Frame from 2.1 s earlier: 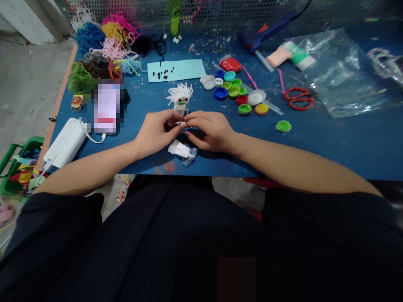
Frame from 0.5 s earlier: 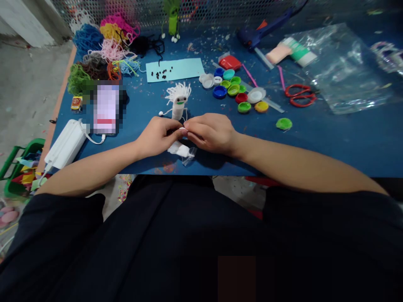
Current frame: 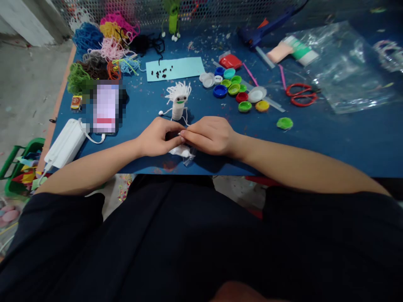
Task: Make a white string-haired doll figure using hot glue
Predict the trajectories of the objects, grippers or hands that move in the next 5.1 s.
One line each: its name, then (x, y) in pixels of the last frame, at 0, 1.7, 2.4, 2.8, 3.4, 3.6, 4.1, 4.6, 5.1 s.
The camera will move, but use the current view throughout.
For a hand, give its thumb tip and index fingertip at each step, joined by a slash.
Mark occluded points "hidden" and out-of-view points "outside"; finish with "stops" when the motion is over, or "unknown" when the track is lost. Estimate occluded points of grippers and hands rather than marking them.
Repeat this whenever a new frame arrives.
white string-haired doll: (179, 102) (179, 101) (170, 89) (169, 89) (169, 87) (169, 88) (171, 91) stops
small bit of white clay: (180, 134) (197, 106) (197, 117) (197, 108) (197, 104) (196, 107) (196, 108) (199, 102) (197, 102)
left hand: (189, 142)/(186, 141) (178, 119)/(172, 109) (177, 113)/(167, 103) (176, 112)/(165, 103) (177, 110)/(164, 104) (177, 111)/(164, 104) (178, 113)/(167, 105) stops
right hand: (186, 141)/(179, 138) (194, 108)/(192, 111) (194, 124)/(197, 115) (194, 111)/(195, 105) (192, 119)/(190, 103) (190, 116)/(189, 105) (193, 110)/(193, 112) (195, 104)/(192, 103) (196, 105)/(193, 104)

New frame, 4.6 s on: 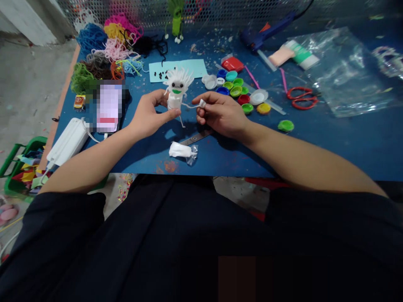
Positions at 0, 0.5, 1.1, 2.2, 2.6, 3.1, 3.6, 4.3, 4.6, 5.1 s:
white string-haired doll: (176, 92) (176, 92) (178, 95) (179, 97) (181, 99) (181, 100) (184, 99) (178, 99) stops
small bit of white clay: (202, 103) (200, 103) (205, 104) (205, 102) (206, 102) hidden hidden hidden (193, 114) (193, 114)
left hand: (182, 115)/(171, 106) (182, 113)/(171, 107) (184, 117)/(173, 110) (183, 116)/(176, 110) (183, 118)/(177, 109) (183, 118)/(179, 102) (183, 117)/(179, 103) (180, 116)/(169, 110) (174, 123)/(167, 109) (193, 168)/(191, 147)
right hand: (198, 105)/(195, 104) (200, 105)/(196, 105) (204, 100)/(201, 101) (204, 100)/(200, 101) (208, 94)/(199, 107) (191, 118)/(190, 110) (182, 121)/(184, 108) (181, 114)/(184, 108) (192, 116)/(195, 111) (194, 149)/(202, 143)

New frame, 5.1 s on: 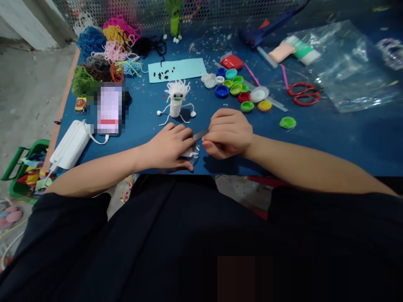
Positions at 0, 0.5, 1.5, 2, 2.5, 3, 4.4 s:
plastic packet of white clay: (189, 152) (185, 138) (184, 128) (184, 126) (181, 140) (179, 160) (179, 160)
small bit of white clay: hidden hidden hidden hidden (242, 96) (191, 123) (190, 120)
left hand: (195, 168)/(192, 147) (200, 156)/(187, 133) (192, 136)/(186, 122) (194, 132)/(187, 119) (190, 145)/(186, 136) (187, 126)/(180, 126) (177, 105)/(174, 108)
right hand: (195, 148)/(203, 143) (192, 143)/(203, 143) (189, 131)/(188, 124) (188, 133)/(187, 127) (234, 79)/(230, 105) (191, 127)/(193, 123) (190, 119)/(190, 118)

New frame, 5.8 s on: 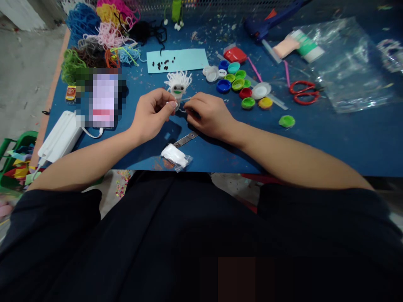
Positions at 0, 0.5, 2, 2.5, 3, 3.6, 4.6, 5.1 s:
plastic packet of white clay: (176, 156) (176, 156) (176, 156) (176, 156) (176, 156) (176, 156) (176, 156) (171, 145)
left hand: (180, 99)/(174, 107) (179, 100)/(173, 106) (177, 98)/(170, 105) (174, 97)/(171, 103) (173, 96)/(170, 102) (174, 95)/(168, 101) (181, 122)/(183, 123) (176, 127)/(181, 129)
right hand: (186, 112)/(180, 110) (185, 116)/(179, 110) (186, 116)/(180, 110) (184, 116)/(180, 110) (186, 112)/(180, 109) (181, 121)/(184, 116) (186, 154)/(194, 151) (186, 147)/(182, 141)

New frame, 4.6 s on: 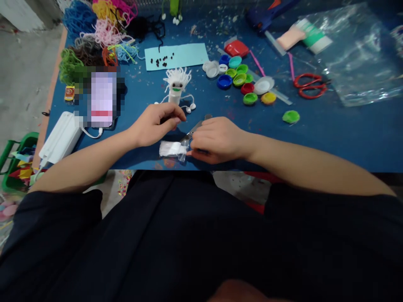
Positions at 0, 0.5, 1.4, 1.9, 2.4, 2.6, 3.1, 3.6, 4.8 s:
white string-haired doll: (176, 88) (176, 88) (176, 88) (176, 88) (176, 88) (176, 88) (176, 88) (176, 85) (204, 69)
small bit of white clay: hidden hidden hidden (202, 102) (186, 122) (179, 114) (156, 91) (153, 85) (171, 111)
left hand: (180, 121)/(183, 122) (176, 125)/(180, 127) (173, 127)/(180, 128) (182, 122)/(185, 118) (189, 128)/(190, 119) (189, 130)/(188, 126) (157, 79)/(158, 82) (157, 83)/(155, 81) (170, 118)/(180, 101)
right hand: (186, 153)/(194, 150) (186, 146)/(182, 140) (178, 148)/(183, 149) (201, 105)/(197, 101) (181, 127)/(193, 116) (180, 133)/(194, 124) (182, 110)/(188, 92) (168, 104)/(177, 92) (183, 103)/(194, 88)

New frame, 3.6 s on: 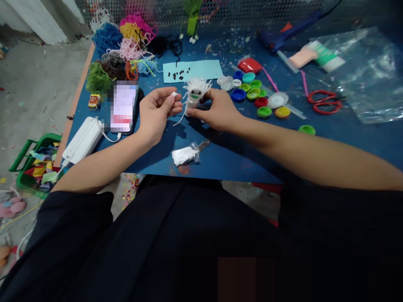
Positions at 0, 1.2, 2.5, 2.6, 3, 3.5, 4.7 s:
white string-haired doll: (195, 96) (230, 83) (228, 87) (230, 87) (229, 91) stops
small bit of white clay: (174, 95) (189, 120) (186, 124) (186, 124) (194, 126) hidden (193, 129)
left hand: (178, 93)/(176, 91) (188, 126)/(199, 111) (190, 115)/(194, 119) (188, 115)/(194, 121) (195, 125)/(201, 125) (196, 121)/(200, 126) (195, 123)/(201, 129)
right hand: (186, 113)/(195, 102) (206, 113)/(215, 100) (208, 111)/(217, 101) (209, 111)/(219, 102) (207, 115)/(216, 107) (206, 113)/(215, 105) (208, 111)/(217, 102)

